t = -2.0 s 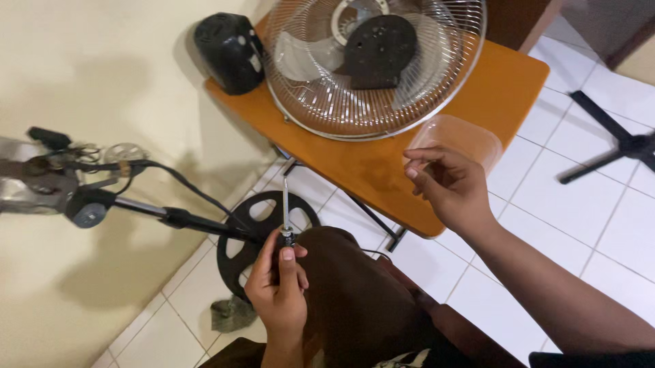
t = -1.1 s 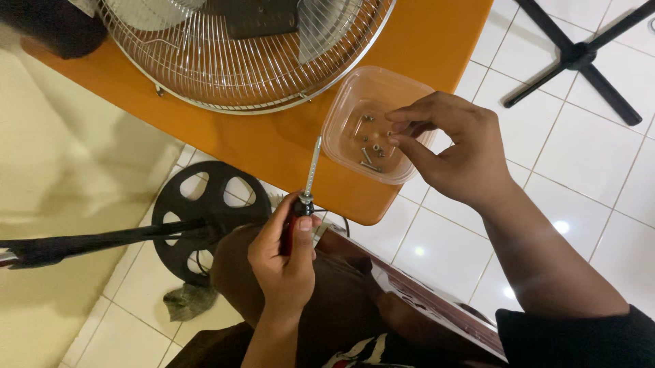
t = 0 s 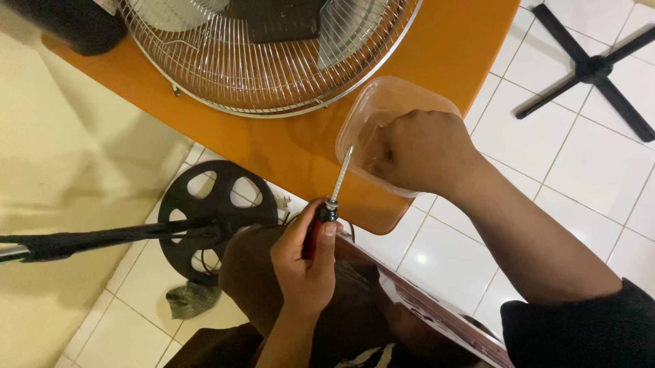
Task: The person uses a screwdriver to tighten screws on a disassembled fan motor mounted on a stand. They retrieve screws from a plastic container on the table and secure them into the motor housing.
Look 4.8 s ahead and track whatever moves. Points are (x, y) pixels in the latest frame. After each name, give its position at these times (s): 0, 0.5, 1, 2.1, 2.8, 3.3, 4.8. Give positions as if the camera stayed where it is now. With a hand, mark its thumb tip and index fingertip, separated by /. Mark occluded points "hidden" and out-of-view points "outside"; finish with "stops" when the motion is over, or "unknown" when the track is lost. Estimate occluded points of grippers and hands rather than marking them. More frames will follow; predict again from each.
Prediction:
screwdriver with red and black handle: (331, 206) (330, 207) (331, 205) (330, 207) (333, 205) (334, 202) (310, 198)
left hand: (331, 224)/(323, 198) (332, 224)/(323, 199) (332, 224)/(325, 198) (332, 224)/(324, 198) (334, 220)/(326, 197) (335, 218)/(327, 195) (307, 214)/(310, 193)
right hand: (386, 162)/(401, 158) (383, 159)/(384, 157) (381, 159)/(384, 154) (399, 128)/(385, 127) (417, 131)/(409, 142) (408, 137)/(417, 148) (392, 144)/(381, 134)

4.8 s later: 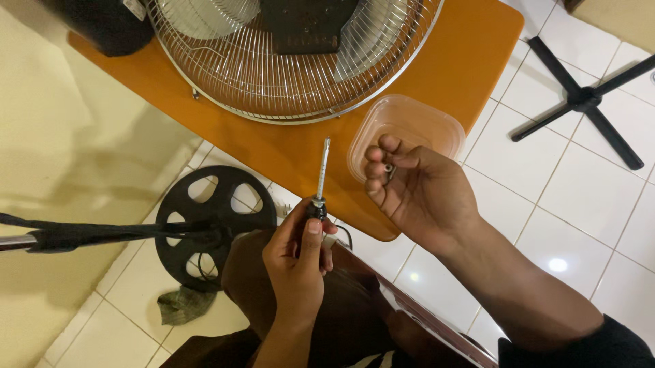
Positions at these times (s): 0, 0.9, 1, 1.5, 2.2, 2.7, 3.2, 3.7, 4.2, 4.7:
screwdriver with red and black handle: (318, 204) (282, 213) (271, 216) (172, 268) (38, 365) outside outside outside outside outside
long silver screw: hidden (340, 188) (326, 189) (198, 236) (40, 345) outside hidden hidden hidden hidden
small silver nut: (389, 168) (328, 187) (314, 188) (184, 236) (26, 348) outside outside outside outside outside
left hand: (315, 219)/(317, 199) (268, 234)/(288, 210) (258, 238)/(276, 213) (157, 298)/(179, 258) outside/(53, 353) outside outside outside outside outside
right hand: (401, 155)/(391, 145) (392, 138)/(302, 143) (376, 137)/(289, 145) (207, 174)/(155, 189) outside outside outside (27, 317)/(11, 336) outside outside

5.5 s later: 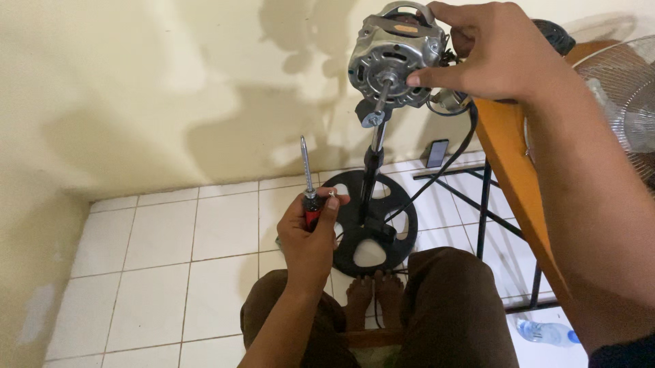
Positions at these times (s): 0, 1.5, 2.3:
screwdriver with red and black handle: (310, 194) (335, 98) (344, 109)
metal fan motor: (396, 57) (408, 65) (404, 66)
small silver nut: (333, 193) (355, 102) (364, 114)
left hand: (333, 200)/(334, 193) (357, 108)/(359, 102) (365, 121)/(355, 94)
right hand: (416, 87)/(432, 30) (444, 76)/(412, 11) (439, 62)/(437, 30)

